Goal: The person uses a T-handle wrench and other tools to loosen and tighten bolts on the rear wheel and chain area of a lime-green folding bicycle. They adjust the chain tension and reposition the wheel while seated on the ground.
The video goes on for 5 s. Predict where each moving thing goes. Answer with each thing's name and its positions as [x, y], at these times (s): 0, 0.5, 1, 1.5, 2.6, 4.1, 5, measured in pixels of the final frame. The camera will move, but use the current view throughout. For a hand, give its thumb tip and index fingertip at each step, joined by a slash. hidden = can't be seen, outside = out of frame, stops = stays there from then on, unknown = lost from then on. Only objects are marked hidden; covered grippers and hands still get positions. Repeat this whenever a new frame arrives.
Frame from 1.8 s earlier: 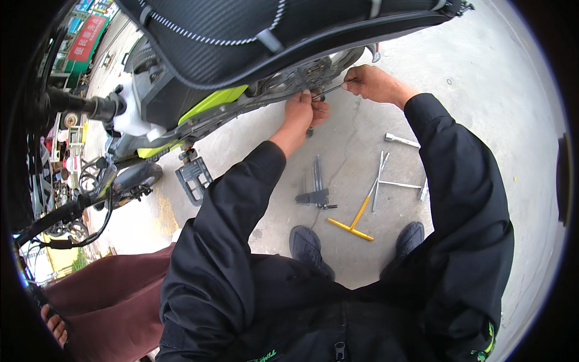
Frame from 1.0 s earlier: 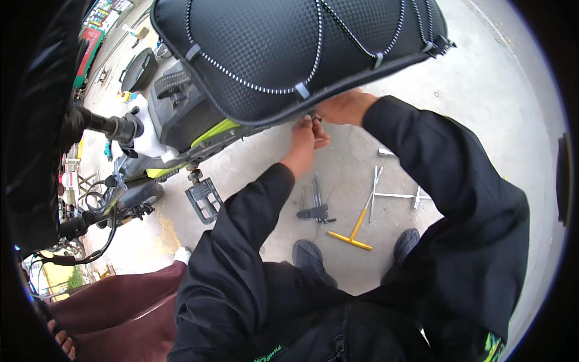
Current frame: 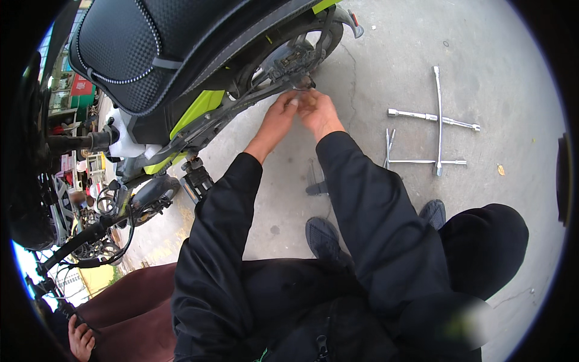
L-shaped hex key: [301, 91] [310, 89] hidden hidden [327, 91] [304, 83] [311, 81]
left hand: [295, 100]/[296, 92] [297, 91]/[304, 87] [292, 116]/[296, 115] [297, 108]/[297, 105] [314, 84]/[318, 87] [287, 89]/[285, 88] [303, 104]/[301, 101]
right hand: [313, 89]/[307, 88] [316, 80]/[310, 79] [329, 139]/[328, 134] [344, 137]/[347, 134] [342, 93]/[337, 95] [310, 80]/[304, 82] [310, 86]/[315, 83]

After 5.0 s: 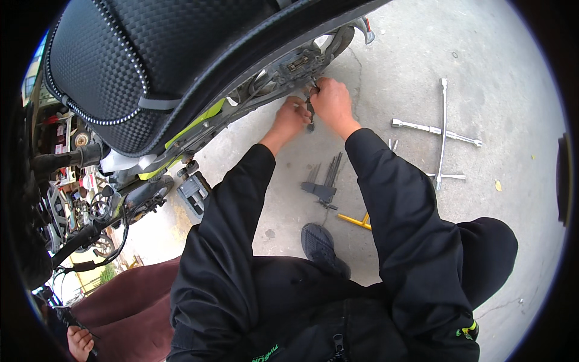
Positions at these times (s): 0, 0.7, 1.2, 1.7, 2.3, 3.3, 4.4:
L-shaped hex key: [316, 86] [328, 105] stops
left hand: [305, 109]/[303, 104] [321, 88]/[326, 90] [318, 84]/[322, 82] [321, 87]/[326, 90] stops
right hand: [315, 91]/[320, 88] [339, 115]/[333, 119] [333, 113]/[325, 116] [337, 120]/[327, 114] [340, 112]/[329, 110] [324, 110]/[323, 106] [327, 104]/[328, 108]

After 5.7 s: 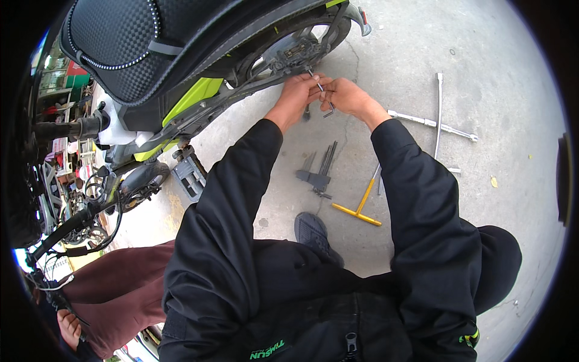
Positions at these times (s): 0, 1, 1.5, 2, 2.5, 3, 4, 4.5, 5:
L-shaped hex key: [323, 93] [320, 89] [319, 89] [312, 89] [303, 93] [303, 97] [307, 96] [300, 98] [302, 94]
left hand: [319, 76]/[326, 78] [308, 72]/[316, 70] [307, 72]/[317, 73] [293, 88]/[302, 88] [300, 81]/[307, 84] [297, 79]/[304, 83] [296, 78]/[301, 86] [291, 77]/[301, 81] [299, 79]/[301, 88]
right hand: [315, 99]/[315, 95] [318, 98]/[323, 100] [324, 104]/[332, 101] [316, 98]/[313, 102] [304, 96]/[302, 102] [317, 104]/[310, 113] [313, 114]/[323, 104] [310, 105]/[305, 103] [307, 107]/[310, 107]

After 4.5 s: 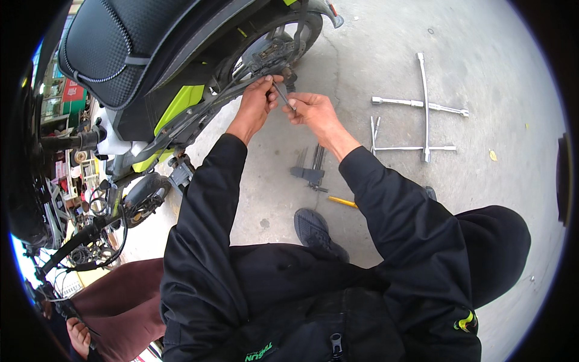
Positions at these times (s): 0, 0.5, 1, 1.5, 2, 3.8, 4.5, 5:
L-shaped hex key: [282, 96] [283, 92] [282, 92] [286, 90] [285, 92] [285, 93] [325, 99] [329, 108]
left hand: [271, 77]/[282, 80] [279, 78]/[282, 86] [283, 80]/[285, 90] [283, 82]/[286, 91] [281, 81]/[286, 87] [268, 76]/[281, 76] [284, 88]/[288, 90] [303, 87]/[302, 75]
right hand: [292, 101]/[288, 100] [290, 104]/[293, 103] [293, 102]/[298, 102] [296, 95]/[302, 96] [292, 101]/[298, 97] [285, 101]/[293, 97] [318, 99]/[316, 109] [323, 93]/[310, 99]

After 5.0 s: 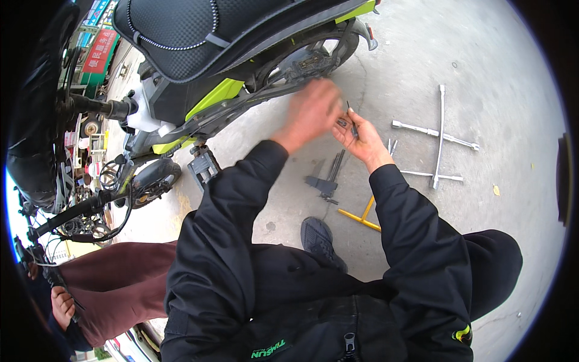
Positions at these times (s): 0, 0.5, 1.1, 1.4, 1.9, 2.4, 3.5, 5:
L-shaped hex key: [353, 125] [355, 140] [358, 142] [361, 150] [352, 154] [350, 159] [353, 175] [355, 182]
black brake caliper with cable: [308, 64] [307, 58] [336, 121] [298, 144] [289, 135] [281, 126] stops
left hand: [335, 101]/[336, 90] [312, 77]/[307, 53] [324, 127]/[342, 108] [291, 145]/[301, 138] [279, 132]/[281, 126] [279, 97]/[280, 91] [270, 99]/[278, 97] [267, 98]/[272, 100]
right hand: [350, 110]/[336, 113] [349, 128]/[339, 136] [357, 128]/[346, 135] [359, 137]/[349, 143] [353, 158]/[357, 156] [354, 163]/[357, 159] [358, 178]/[362, 175] [398, 171]/[401, 159]

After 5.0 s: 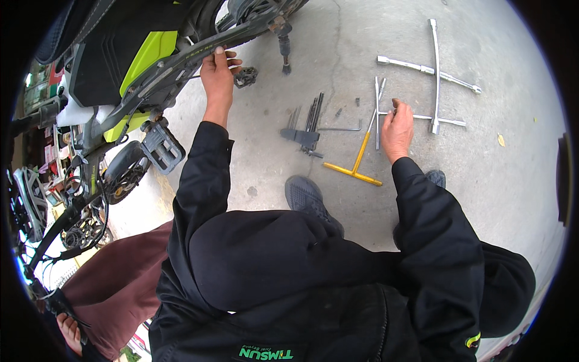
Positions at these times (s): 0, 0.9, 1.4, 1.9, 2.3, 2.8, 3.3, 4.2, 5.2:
silver T-handle wrench: [418, 117] [408, 118] [408, 124] stops
chrome cross socket wrench: [437, 72] [437, 72] [437, 74] [437, 72] [437, 72] [437, 71] [351, 87] [323, 79] [326, 77]
left hand: [220, 49]/[227, 50] [255, 58]/[257, 57] [288, 86]/[286, 85] [282, 77]/[278, 73] [326, 94]/[323, 88] [320, 74]/[315, 66] [334, 61]/[332, 74] [329, 85]/[313, 82] [313, 100]/[299, 102]
right hand: [390, 114]/[393, 101] [375, 122]/[374, 110] [425, 96]/[434, 85] [368, 98]/[373, 93] [389, 89]/[400, 77] [433, 91]/[439, 89] [361, 112]/[368, 106] [331, 100]/[337, 93] [337, 103]/[342, 95]

